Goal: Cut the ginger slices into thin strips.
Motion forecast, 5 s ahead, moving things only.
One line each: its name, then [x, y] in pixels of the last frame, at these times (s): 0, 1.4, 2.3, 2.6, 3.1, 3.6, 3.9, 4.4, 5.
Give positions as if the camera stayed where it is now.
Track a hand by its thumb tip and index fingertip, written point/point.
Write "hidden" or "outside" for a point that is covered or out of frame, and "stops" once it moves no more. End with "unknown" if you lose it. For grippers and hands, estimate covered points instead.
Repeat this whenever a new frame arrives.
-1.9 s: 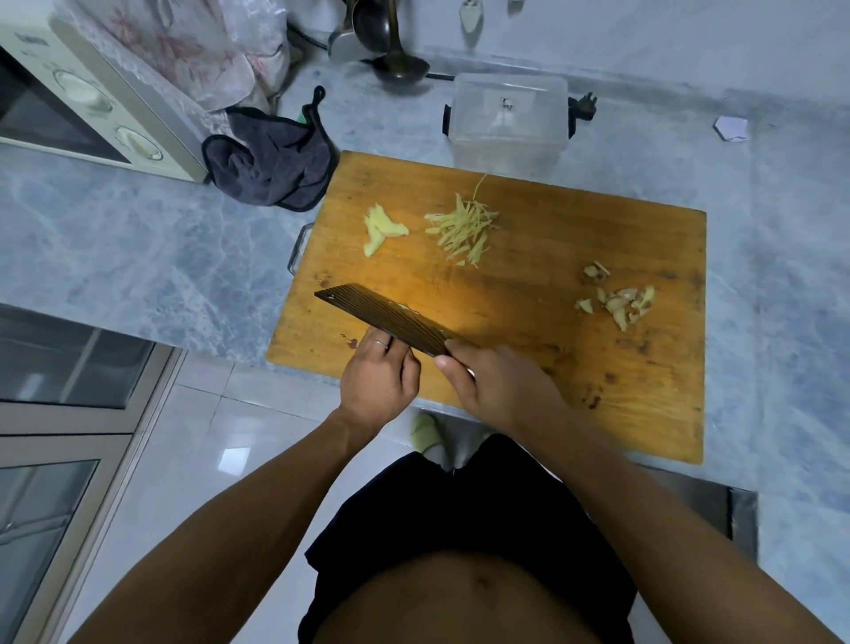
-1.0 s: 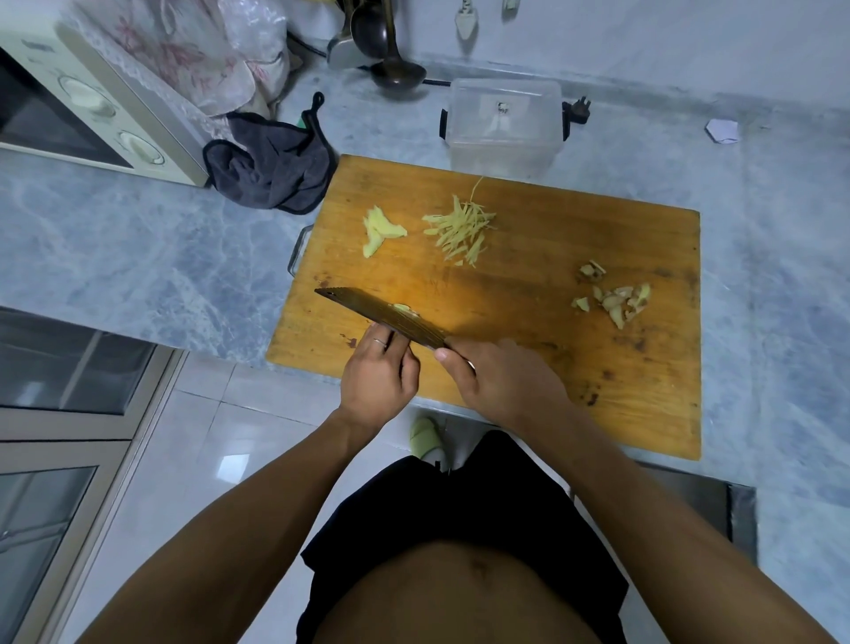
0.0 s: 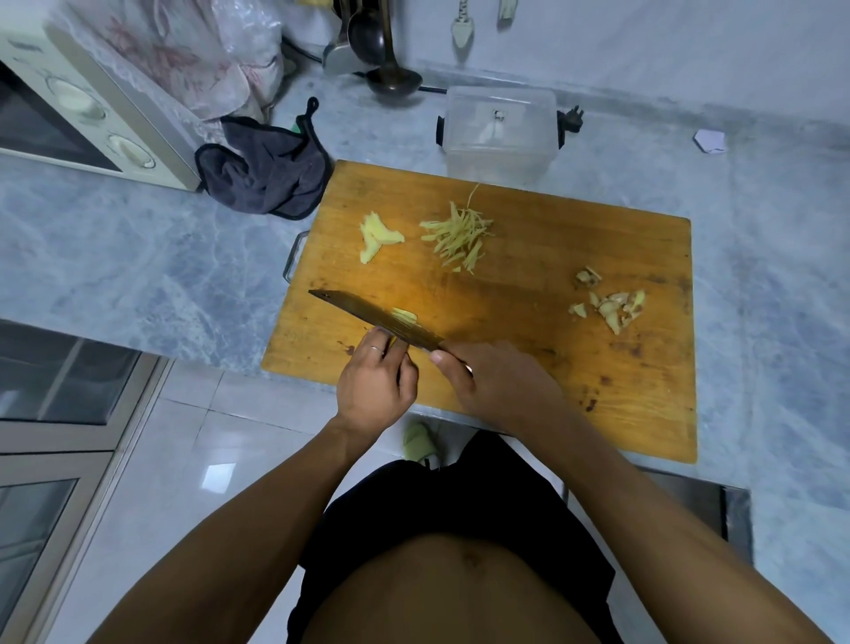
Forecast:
right hand: [435, 348]/[445, 366] [428, 342]/[438, 358] [433, 344]/[444, 363] [423, 343]/[430, 350] [434, 344]/[450, 366] [420, 347]/[427, 351] [430, 343]/[449, 367] [434, 348]/[449, 369] [429, 348]/[436, 361]

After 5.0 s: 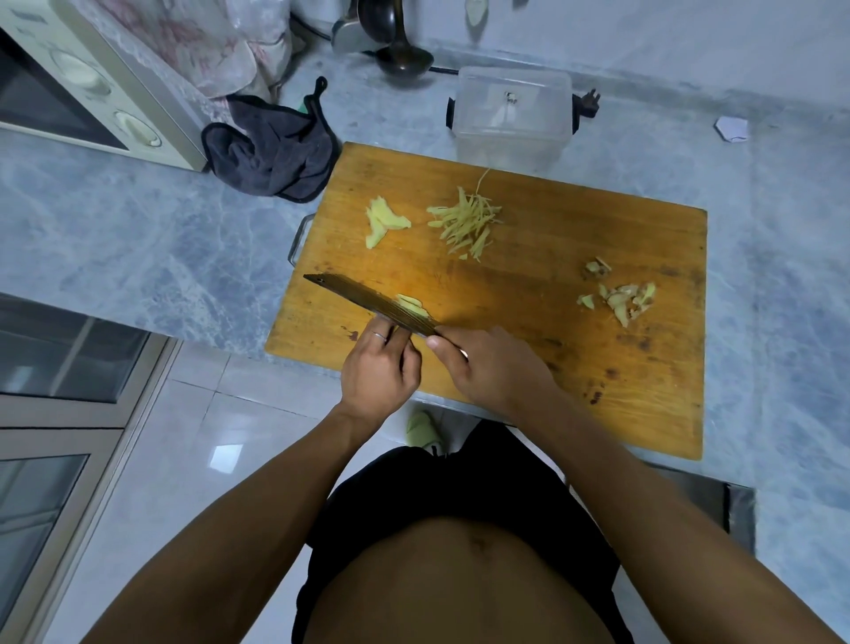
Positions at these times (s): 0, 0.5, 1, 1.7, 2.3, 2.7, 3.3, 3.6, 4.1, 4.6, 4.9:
right hand: [431, 335]/[438, 348] [436, 337]/[444, 348] [430, 336]/[438, 348] [433, 338]/[442, 354] [442, 340]/[451, 360] [430, 337]/[435, 351] [439, 340]/[453, 363] [429, 340]/[442, 359] [440, 339]/[454, 366] [426, 342]/[432, 348] [436, 343]/[452, 368]

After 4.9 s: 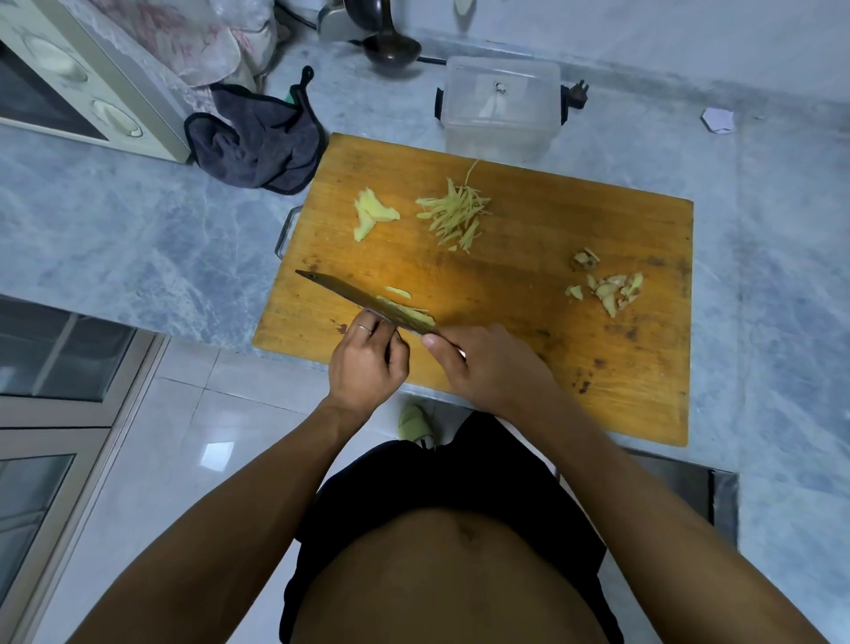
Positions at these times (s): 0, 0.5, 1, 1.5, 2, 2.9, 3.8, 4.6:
right hand: [426, 335]/[442, 359] [417, 329]/[421, 339] [432, 334]/[446, 358] [423, 334]/[437, 354] [429, 331]/[447, 359] [434, 333]/[455, 363] [428, 331]/[450, 360] [425, 333]/[439, 361]

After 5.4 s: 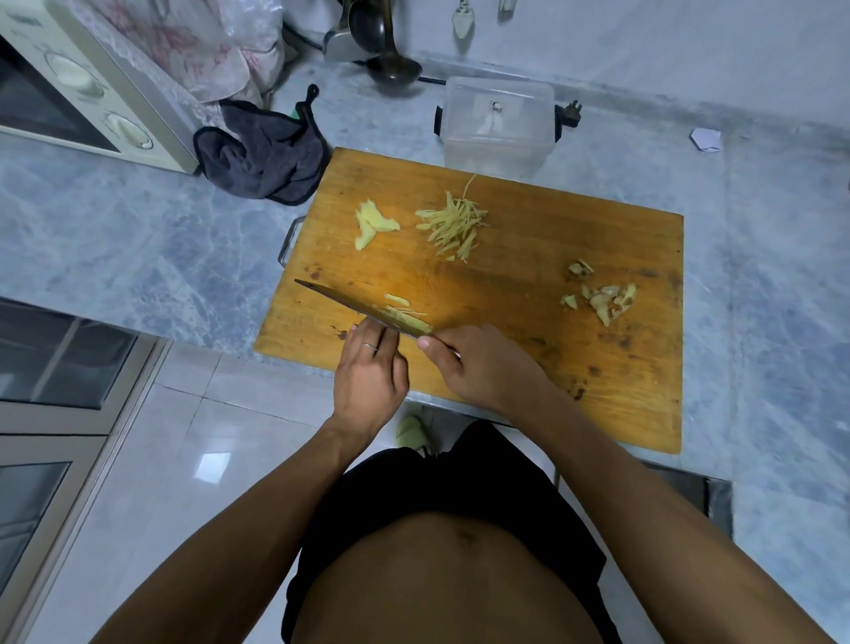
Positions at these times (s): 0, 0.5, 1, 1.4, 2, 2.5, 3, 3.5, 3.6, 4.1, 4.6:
dark patterned cleaver: [384, 317] [388, 310] [386, 306] [405, 303] [440, 269] [445, 266] [428, 343] [450, 305] [458, 296] [472, 262] [490, 246]
left hand: [388, 354]/[394, 334] [388, 349]/[391, 332] [389, 353]/[391, 330] [379, 336]/[386, 320] [403, 330]/[412, 297] [350, 298]/[354, 277] [417, 304]/[421, 289] [356, 259]/[362, 257] [370, 276]/[376, 272] [409, 324]/[420, 298] [402, 329]/[412, 313]
right hand: [422, 336]/[448, 367] [425, 326]/[463, 356] [424, 320]/[463, 349] [440, 307]/[471, 349] [482, 278]/[474, 324] [481, 299]/[496, 342] [448, 383]/[460, 345] [483, 336]/[486, 334] [489, 323]/[492, 338] [506, 300]/[503, 325] [527, 278]/[528, 313]

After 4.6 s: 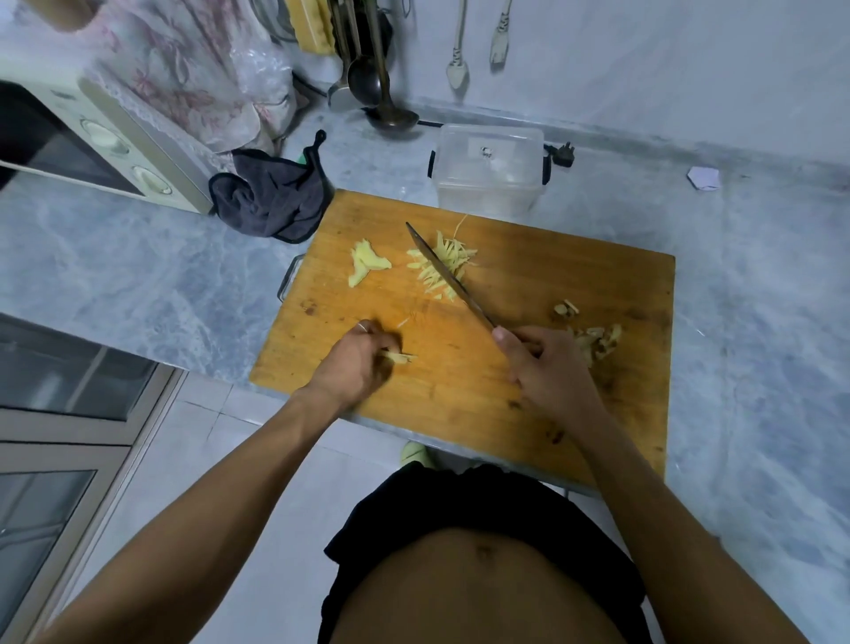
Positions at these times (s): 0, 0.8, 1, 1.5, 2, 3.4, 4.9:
dark patterned cleaver: [464, 292] [507, 264] [518, 249] [507, 256] [471, 279] [518, 251] [480, 252]
bunch of thin-cut ginger: [396, 356] [430, 282] [446, 254] [445, 264] stops
left hand: [386, 365]/[397, 349] [421, 289]/[423, 284] [438, 250]/[438, 238] [398, 306]/[406, 294] [372, 347]/[379, 332] [430, 245]/[441, 238] [363, 264]/[354, 246]
right hand: [496, 325]/[501, 357] [543, 298]/[545, 336] [554, 285]/[550, 323] [540, 288]/[539, 329] [507, 308]/[514, 346] [553, 279]/[550, 316] [510, 272]/[512, 312]

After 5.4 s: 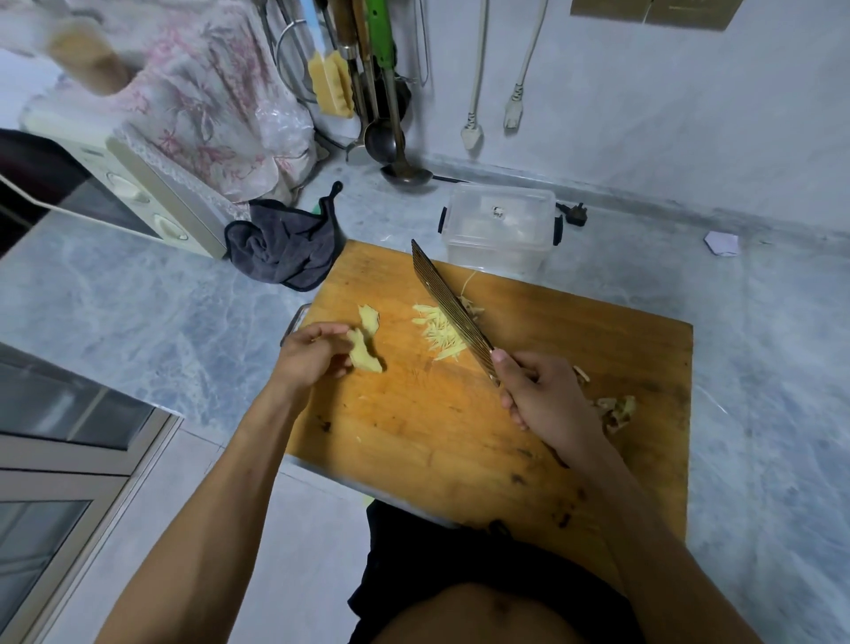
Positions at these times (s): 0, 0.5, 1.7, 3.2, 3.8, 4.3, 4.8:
dark patterned cleaver: [465, 327] [467, 328] [442, 355] [426, 388] stops
large ginger slice: [361, 353] [371, 396] [386, 420] [386, 433] [386, 433] [394, 432] [389, 425]
small ginger slice: [368, 319] [368, 319] [368, 319] [386, 420] [358, 411] [372, 417] [373, 417]
left hand: [350, 343]/[349, 330] [368, 340]/[358, 329] [384, 415]/[373, 393] [365, 419]/[374, 413] [355, 409]/[356, 397] [383, 446]/[392, 426] [363, 422]/[381, 394]
right hand: [497, 347]/[496, 386] [500, 351]/[506, 397] [479, 381]/[487, 423] [458, 408]/[472, 442] stops

